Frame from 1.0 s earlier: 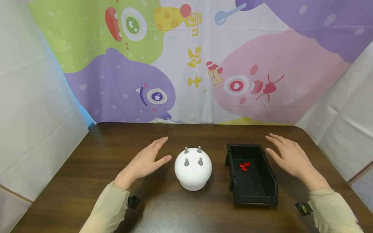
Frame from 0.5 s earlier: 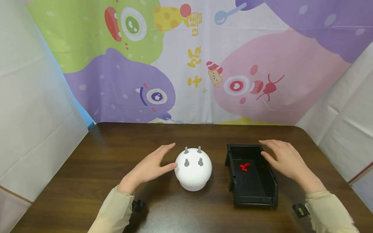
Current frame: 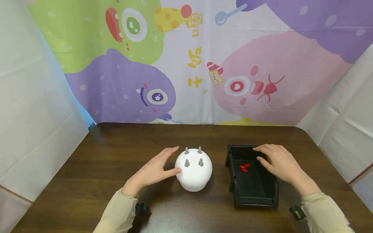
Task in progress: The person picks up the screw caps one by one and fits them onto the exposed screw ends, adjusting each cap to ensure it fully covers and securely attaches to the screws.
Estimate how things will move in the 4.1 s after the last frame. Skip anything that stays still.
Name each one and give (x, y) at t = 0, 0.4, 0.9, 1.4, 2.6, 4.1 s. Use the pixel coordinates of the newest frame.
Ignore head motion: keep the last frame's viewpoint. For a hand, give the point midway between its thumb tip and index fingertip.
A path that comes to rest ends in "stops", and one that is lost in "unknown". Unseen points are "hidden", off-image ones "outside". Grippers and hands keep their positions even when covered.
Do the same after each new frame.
right hand: (250, 152) (246, 156) (243, 160) (242, 163) (245, 165) (247, 168)

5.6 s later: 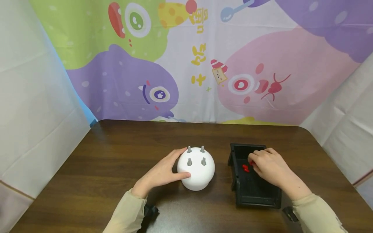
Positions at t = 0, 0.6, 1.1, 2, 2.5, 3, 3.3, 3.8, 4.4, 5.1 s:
small red screw cap: (252, 162) (247, 160) (243, 155) (237, 152) (234, 151) (230, 150) (227, 148) (221, 147) (217, 147) (211, 147)
right hand: (248, 162) (242, 157) (238, 152) (233, 149) (229, 147) (225, 147) (222, 146) (217, 146) (212, 146) (207, 146)

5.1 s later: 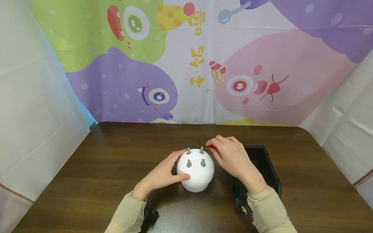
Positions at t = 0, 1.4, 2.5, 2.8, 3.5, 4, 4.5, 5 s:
small red screw cap: (210, 148) (199, 145) (191, 146) (189, 146) stops
right hand: (206, 147) (196, 144) (188, 145) (187, 145) stops

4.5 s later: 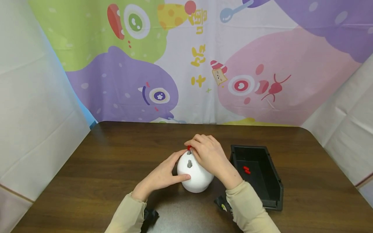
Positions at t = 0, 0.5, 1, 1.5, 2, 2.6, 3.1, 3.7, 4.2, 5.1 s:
right hand: (186, 145) (186, 145) (185, 146) (186, 148) (186, 148) (186, 147) (189, 148) (198, 145) (204, 145) (219, 145)

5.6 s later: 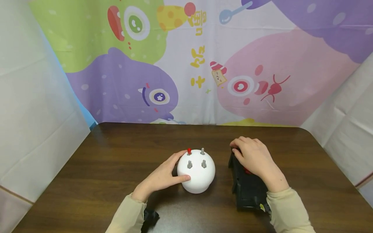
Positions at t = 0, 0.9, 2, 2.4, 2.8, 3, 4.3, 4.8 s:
right hand: (228, 147) (236, 153) (240, 162) (241, 166) (242, 167) (242, 168) (241, 173) (243, 174)

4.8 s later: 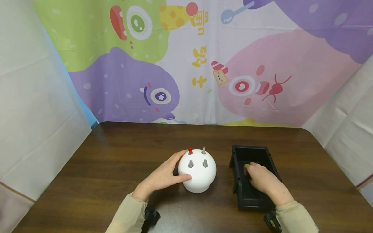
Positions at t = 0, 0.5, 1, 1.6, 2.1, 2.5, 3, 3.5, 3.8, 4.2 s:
small red screw cap: (247, 173) (249, 172) (251, 170) (255, 165) (255, 164) (250, 163) (243, 160) (237, 156) (233, 153) (226, 152)
right hand: (244, 174) (245, 171) (247, 169) (247, 163) (247, 163) (243, 162) (236, 160) (230, 156) (226, 154) (219, 151)

